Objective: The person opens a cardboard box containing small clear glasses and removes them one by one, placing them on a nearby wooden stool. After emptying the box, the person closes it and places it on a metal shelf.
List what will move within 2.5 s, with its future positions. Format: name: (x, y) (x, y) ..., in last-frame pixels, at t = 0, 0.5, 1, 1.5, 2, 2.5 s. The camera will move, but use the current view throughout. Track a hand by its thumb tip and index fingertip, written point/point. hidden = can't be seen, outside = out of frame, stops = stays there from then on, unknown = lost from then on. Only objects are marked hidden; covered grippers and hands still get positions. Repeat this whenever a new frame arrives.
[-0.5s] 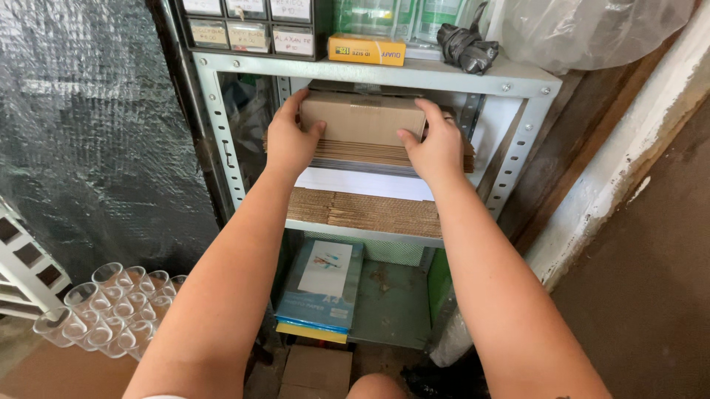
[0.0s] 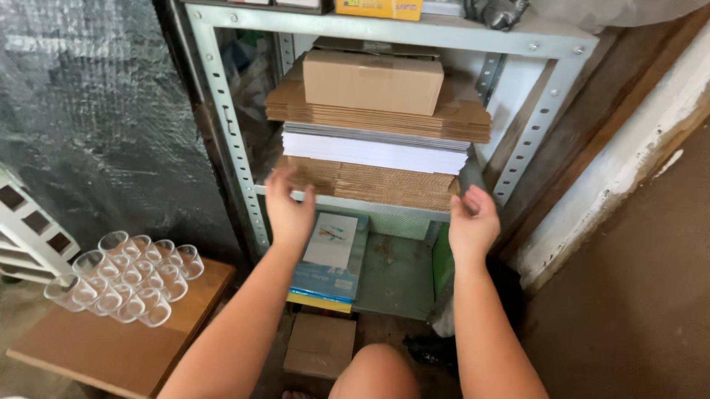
stack of flattened brown and white cardboard: (375, 152) (375, 152) (367, 150) (351, 144) stops
left hand: (310, 188)/(295, 169) (346, 214)/(311, 181) (339, 210)/(305, 179) (319, 190)/(292, 169) (287, 163)/(259, 141) (292, 166)/(266, 152)
right hand: (454, 199)/(471, 187) (432, 209)/(451, 192) (425, 202)/(446, 182) (409, 197)/(431, 178) (404, 200)/(429, 172) (406, 198)/(434, 171)

